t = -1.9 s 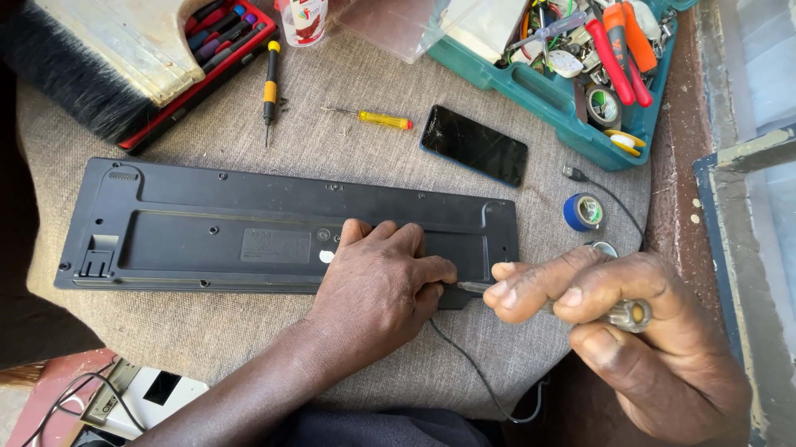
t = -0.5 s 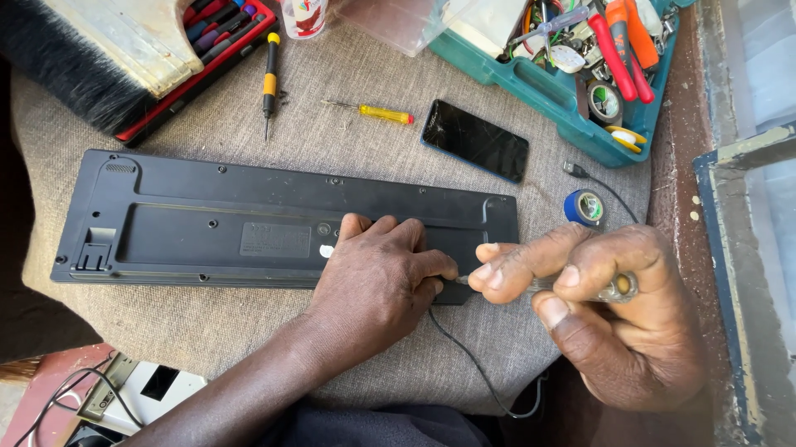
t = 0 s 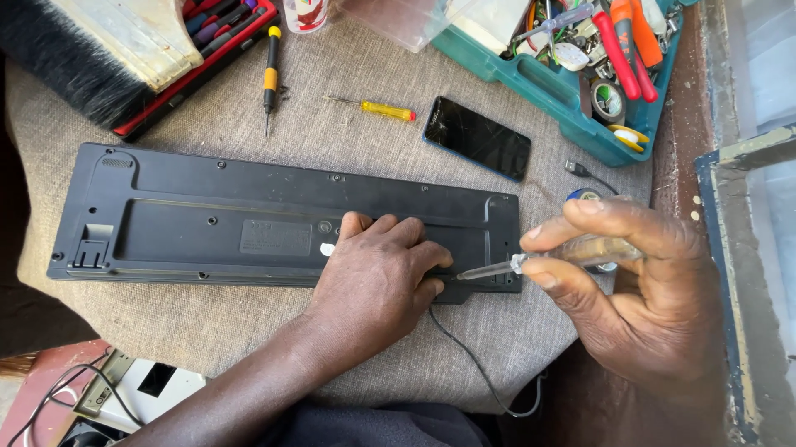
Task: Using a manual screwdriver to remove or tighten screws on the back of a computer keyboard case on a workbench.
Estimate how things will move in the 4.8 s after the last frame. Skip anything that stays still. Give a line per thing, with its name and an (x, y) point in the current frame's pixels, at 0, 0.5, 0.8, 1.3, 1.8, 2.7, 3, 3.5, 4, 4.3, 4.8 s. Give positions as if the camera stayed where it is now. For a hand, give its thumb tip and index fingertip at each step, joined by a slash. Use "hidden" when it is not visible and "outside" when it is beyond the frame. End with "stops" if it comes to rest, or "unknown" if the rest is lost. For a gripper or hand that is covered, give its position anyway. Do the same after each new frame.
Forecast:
clear-handled screwdriver: (553, 258) (554, 282) (550, 279) (546, 274) (543, 274) (540, 275) (541, 272) (552, 267) (528, 292) (543, 266) (530, 285)
left hand: (439, 283)/(442, 269) (439, 277)/(434, 282) stops
right hand: (538, 264)/(588, 211) (524, 280)/(587, 218) (566, 300)/(580, 212) (547, 280)/(588, 197) (521, 258)/(581, 202) (514, 280)/(578, 193) (521, 272)/(577, 194) (541, 268)/(580, 190) (527, 311)/(549, 211) (520, 281)/(567, 193) (533, 300)/(548, 219)

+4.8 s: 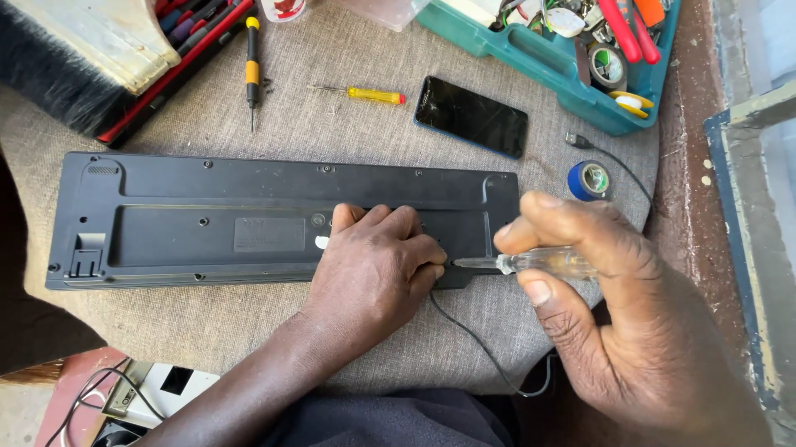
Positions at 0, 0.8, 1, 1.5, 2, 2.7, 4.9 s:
clear-handled screwdriver: (529, 262) (535, 243) (526, 254) (539, 260) (530, 255) (531, 257) hidden
black computer keyboard: (286, 225) (286, 225) (286, 225) (286, 225) (286, 225) (286, 225) (343, 200)
left hand: (439, 261)/(436, 270) (437, 261)/(438, 269) (439, 261)/(438, 270) (433, 263)/(433, 275) (437, 261)/(434, 272) (437, 262)/(430, 272) (76, 228)/(105, 196)
right hand: (533, 277)/(543, 190) (491, 258)/(573, 154) (491, 256)/(550, 201) (547, 272)/(564, 249) (525, 275)/(557, 249) (510, 253)/(570, 229) unknown

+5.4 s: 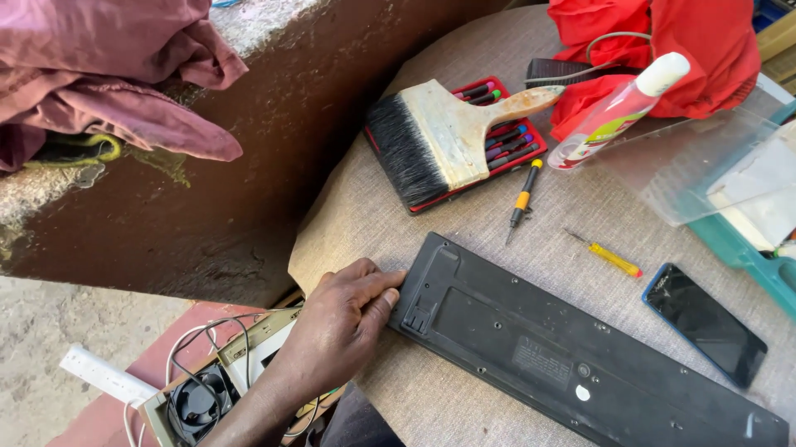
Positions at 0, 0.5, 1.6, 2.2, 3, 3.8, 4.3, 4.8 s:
clear-handled screwdriver: hidden hidden (544, 243) (426, 298) (418, 291) (418, 297) (417, 299) (432, 302)
left hand: (394, 293)/(412, 277) (391, 294)/(414, 280) (398, 321)/(388, 310) (392, 327)/(387, 311) (392, 323)/(387, 314) (395, 325)/(388, 315) (394, 324)/(388, 313) (395, 323)/(391, 307)

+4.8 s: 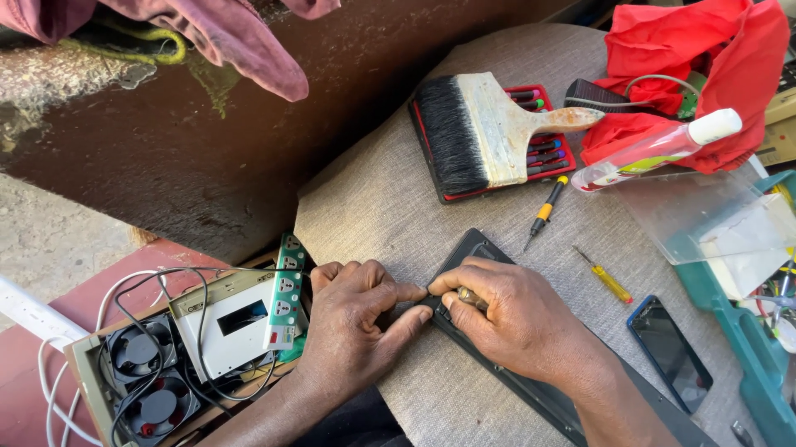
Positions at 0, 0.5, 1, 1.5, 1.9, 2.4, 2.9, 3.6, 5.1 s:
clear-handled screwdriver: (466, 297) (593, 301) (545, 322) (525, 314) (518, 317) (520, 307) (498, 300) (484, 296) (492, 291)
left hand: (430, 312)/(425, 295) (423, 306)/(428, 298) (421, 313)/(425, 298) (421, 314)/(427, 299) (419, 315)/(427, 300) (419, 315)/(426, 300) (420, 313)/(424, 299) (419, 321)/(422, 295) (418, 326)/(409, 300)
right hand: (447, 307)/(432, 293) (579, 298)/(558, 254) (576, 326)/(584, 294) (541, 319)/(547, 289) (529, 325)/(534, 292) (533, 307)/(540, 273) (483, 306)/(519, 255) (472, 312)/(495, 243) (463, 261)/(539, 228)

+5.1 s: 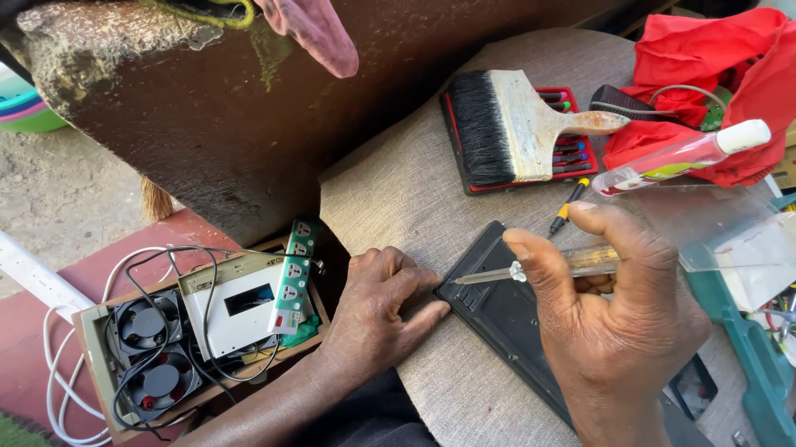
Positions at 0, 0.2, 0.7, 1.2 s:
clear-handled screwdriver: (537, 268) (533, 262) (533, 283) (533, 292)
right hand: (509, 239)/(590, 209) (542, 260)/(586, 194) (535, 288)/(580, 254) (548, 301)/(598, 278)

